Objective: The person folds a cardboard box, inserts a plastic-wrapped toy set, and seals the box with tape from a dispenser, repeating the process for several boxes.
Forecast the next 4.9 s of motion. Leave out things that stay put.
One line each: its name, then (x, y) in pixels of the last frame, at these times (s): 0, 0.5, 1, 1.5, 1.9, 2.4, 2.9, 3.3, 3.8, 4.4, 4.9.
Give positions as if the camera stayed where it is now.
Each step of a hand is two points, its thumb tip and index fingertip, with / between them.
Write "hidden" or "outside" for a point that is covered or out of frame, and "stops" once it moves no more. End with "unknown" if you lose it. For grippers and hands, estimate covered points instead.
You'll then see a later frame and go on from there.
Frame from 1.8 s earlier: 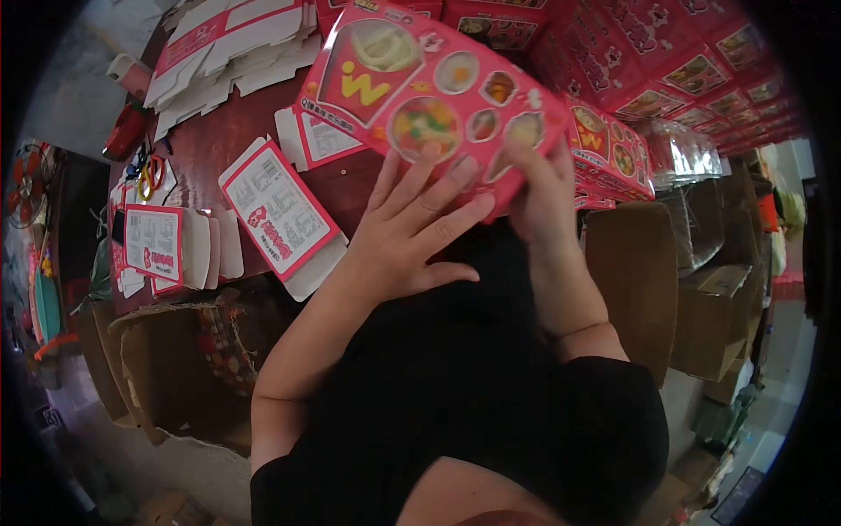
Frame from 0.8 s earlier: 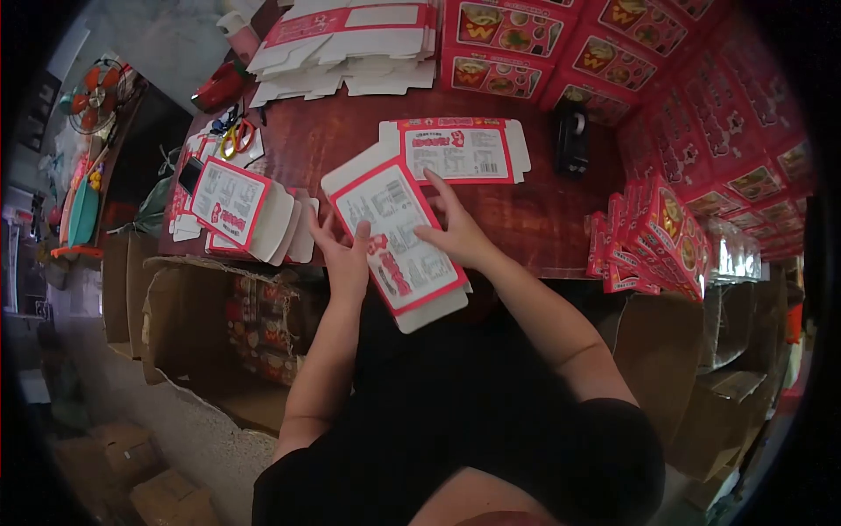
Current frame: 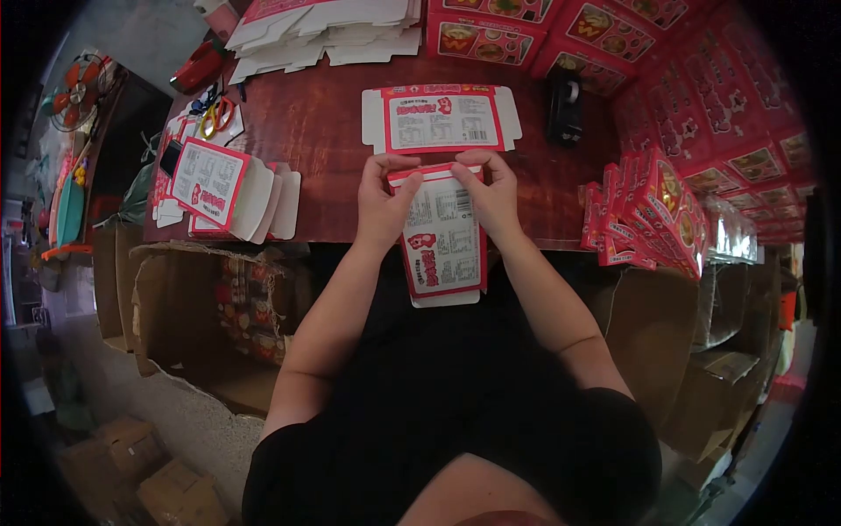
pink toy-set box: (442, 233) (441, 230) (395, 177) (451, 228) (455, 262) (449, 273) (443, 269) (446, 269) (427, 254) (402, 248) (403, 257)
left hand: (419, 171)/(411, 165) (424, 177)/(418, 172) (295, 148)/(301, 149) (406, 209)/(400, 176) (425, 213)/(411, 182) (402, 204)/(390, 201) (407, 189)/(402, 193) (408, 212)/(404, 206) (392, 194)/(379, 193) (359, 181)/(352, 189) (405, 177)/(392, 181)
right hand: (458, 167)/(461, 161) (467, 139)/(461, 146) (467, 205)/(465, 167) (481, 202)/(475, 171) (474, 196)/(473, 187) (471, 202)/(473, 188) (459, 184)/(458, 182) (467, 189)/(460, 187) (558, 132)/(544, 120) (583, 125)/(583, 126) (480, 191)/(470, 174)

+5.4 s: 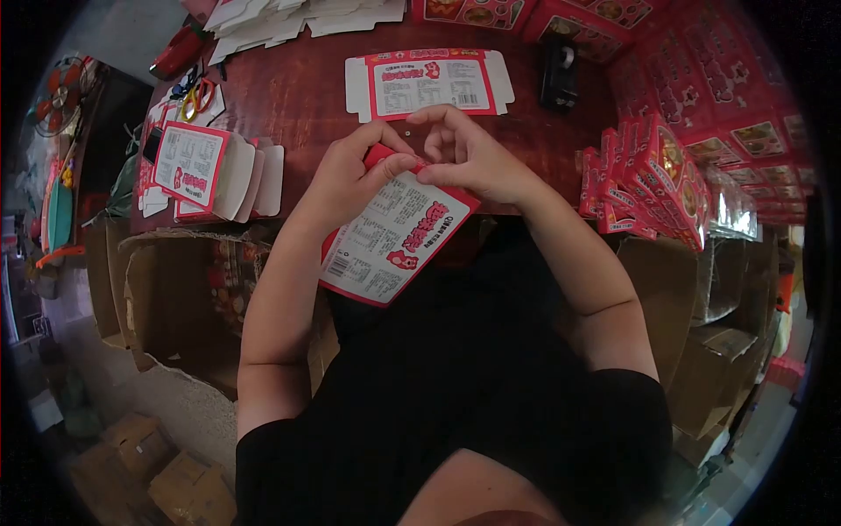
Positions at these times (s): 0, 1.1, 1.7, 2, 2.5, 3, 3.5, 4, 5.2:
pink toy-set box: (392, 233) (392, 131) (393, 125) (400, 126) (436, 132) (679, 160) stops
pink toy-set box: (191, 164) (191, 164) (191, 164) (191, 164) (191, 164) (194, 152) (178, 167) (436, 188) (432, 206)
left hand: (410, 159)/(400, 151) (311, 140)/(314, 131) (311, 138)/(306, 124) (317, 138)/(316, 124) (430, 168)/(398, 142) (206, 146)/(168, 149) (175, 180)/(163, 181) (403, 158)/(372, 118) (417, 162)/(409, 147)
right hand: (422, 168)/(411, 130) (577, 86)/(580, 86) (503, 133)/(501, 108) (493, 127)/(508, 97) (528, 170)/(525, 84) (736, 196)/(738, 190) (540, 130)/(568, 86) (456, 130)/(460, 99) (455, 116)/(447, 126)

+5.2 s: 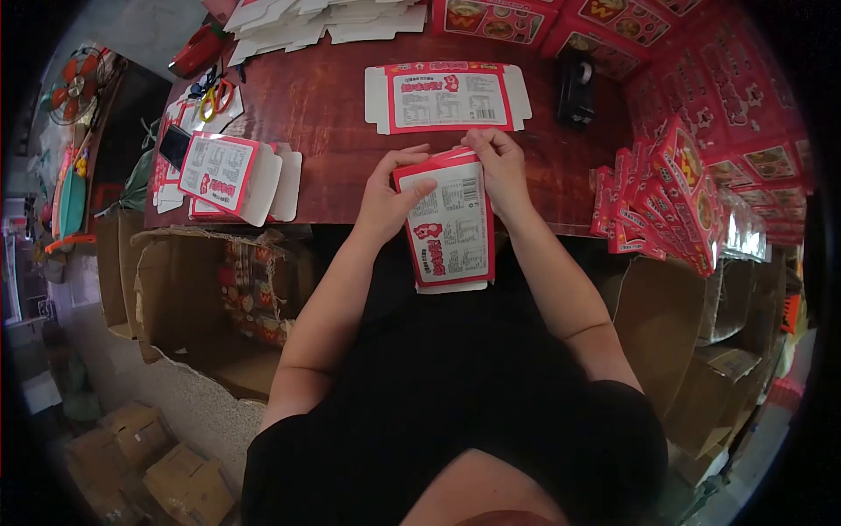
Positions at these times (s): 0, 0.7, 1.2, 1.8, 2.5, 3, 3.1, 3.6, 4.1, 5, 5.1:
pink toy-set box: (447, 221) (486, 133) (460, 233) (457, 261) (453, 254) (453, 255) (454, 254) (436, 239) (417, 234) (410, 248) (413, 241)
left hand: (433, 177)/(426, 162) (415, 172)/(380, 144) (446, 212)/(416, 171) (429, 200)/(406, 185) (420, 193)/(418, 181) (414, 179)/(421, 176) (413, 187)/(424, 182) (382, 168)/(386, 179) (362, 163)/(367, 175) (433, 164)/(422, 162) (433, 161)/(422, 159)
right hand: (473, 133)/(465, 142) (514, 158)/(514, 130) (481, 186)/(500, 149) (479, 198)/(488, 182) (481, 185)/(476, 174) (477, 200)/(476, 178) (480, 201)/(480, 181) (594, 105)/(592, 99) (593, 106)/(593, 106) (455, 192)/(432, 145) (451, 181)/(438, 146)

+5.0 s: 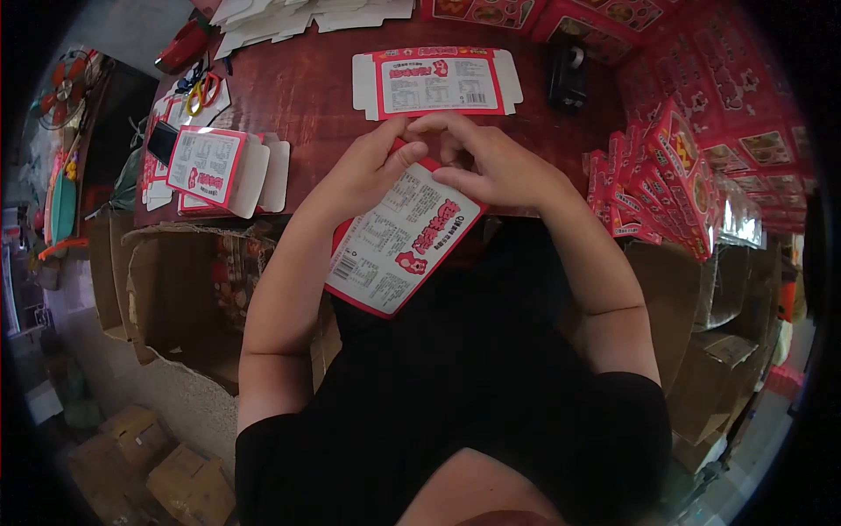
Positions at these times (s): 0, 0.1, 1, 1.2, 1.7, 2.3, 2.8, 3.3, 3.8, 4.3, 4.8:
pink toy-set box: (401, 233) (404, 225) (405, 125) (408, 126) (401, 120) (403, 121) (395, 107) (685, 136) (696, 155) stops
pink toy-set box: (206, 164) (206, 164) (206, 164) (206, 164) (206, 164) (206, 164) (206, 164) (206, 164) (206, 155) (444, 166) (449, 216)
left hand: (423, 146)/(412, 145) (423, 143)/(412, 142) (312, 121)/(316, 114) (311, 127)/(315, 120) (312, 129)/(312, 127) (311, 130)/(314, 126) (321, 131)/(311, 121) (270, 116)/(228, 107) (200, 184)/(175, 180) (398, 177)/(367, 119) (410, 154)/(401, 144)
right hand: (446, 174)/(422, 127) (441, 163)/(427, 128) (579, 86)/(580, 91) (579, 82)/(578, 85) (565, 102)/(561, 102) (491, 129)/(504, 89) (521, 120)/(531, 84) (736, 189)/(744, 177) (611, 140)/(650, 104) (466, 119)/(489, 73) (474, 141)/(474, 135)

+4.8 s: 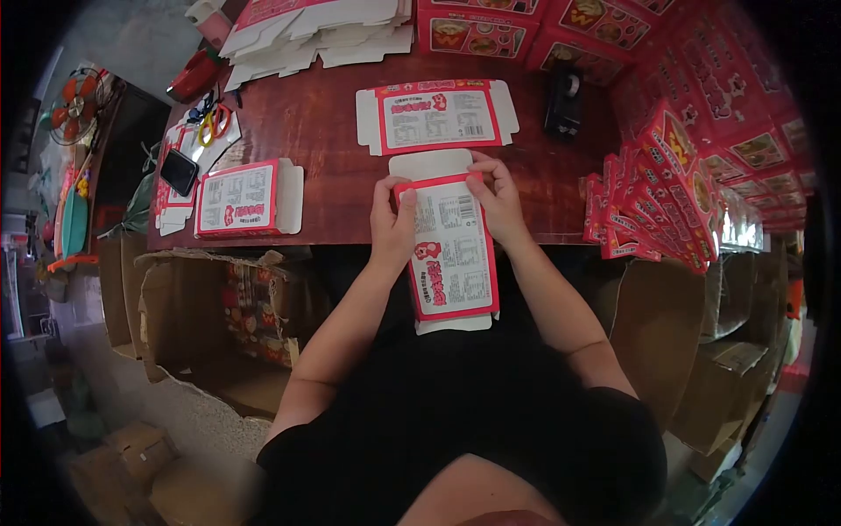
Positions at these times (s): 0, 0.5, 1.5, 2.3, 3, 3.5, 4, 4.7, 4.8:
pink toy-set box: (448, 247) (447, 250) (472, 152) (442, 271) (439, 266) (437, 263) (396, 235) (400, 248) (398, 257)
left hand: (411, 189)/(403, 179) (418, 177)/(415, 171) (407, 195)/(382, 198) (395, 217)/(393, 207) (406, 190)/(396, 185) (394, 205)/(393, 201) (329, 178)/(340, 180) (390, 172)/(387, 174) (406, 184)/(403, 181)
right hand: (470, 174)/(471, 168) (461, 169)/(460, 169) (497, 207)/(489, 166) (468, 201)/(458, 196) (442, 183)/(449, 177) (489, 168)/(478, 156) (575, 109)/(574, 113) (472, 186)/(461, 167) (459, 204)/(433, 166)

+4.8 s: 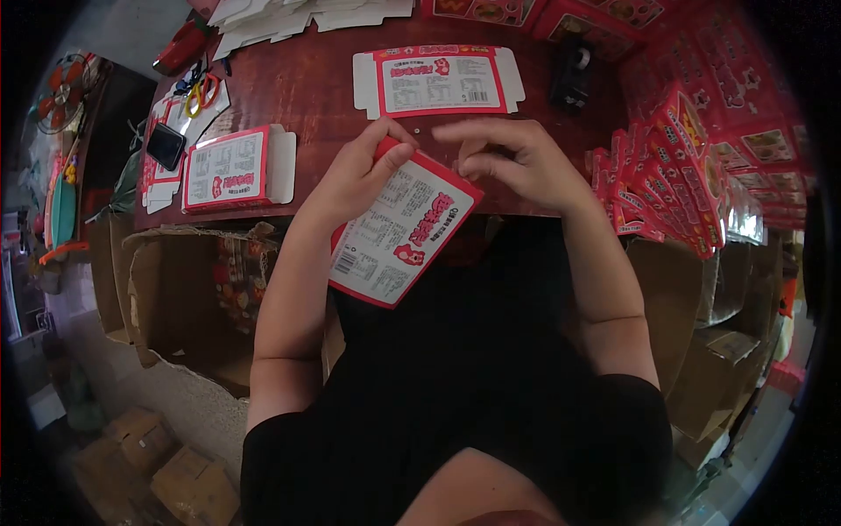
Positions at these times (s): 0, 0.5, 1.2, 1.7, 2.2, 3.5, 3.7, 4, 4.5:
pink toy-set box: (398, 226) (404, 226) (376, 113) (391, 113) (403, 119) (717, 141) (711, 151) stops
pink toy-set box: (227, 170) (227, 170) (227, 170) (227, 170) (227, 170) (227, 170) (227, 169) (252, 152) (408, 134)
left hand: (410, 147)/(406, 145) (416, 149)/(413, 147) (290, 129)/(298, 119) (310, 132)/(312, 119) (318, 131)/(312, 114) (221, 144)/(185, 145) (215, 171)/(185, 184) (206, 157)/(177, 165) (376, 97)/(301, 53)
right hand: (469, 169)/(442, 127) (440, 165)/(428, 125) (585, 86)/(585, 89) (578, 100)/(579, 101) (519, 135)/(519, 90) (762, 191)/(767, 183) (768, 204)/(782, 210) (606, 144)/(638, 111) (429, 117)/(460, 54)

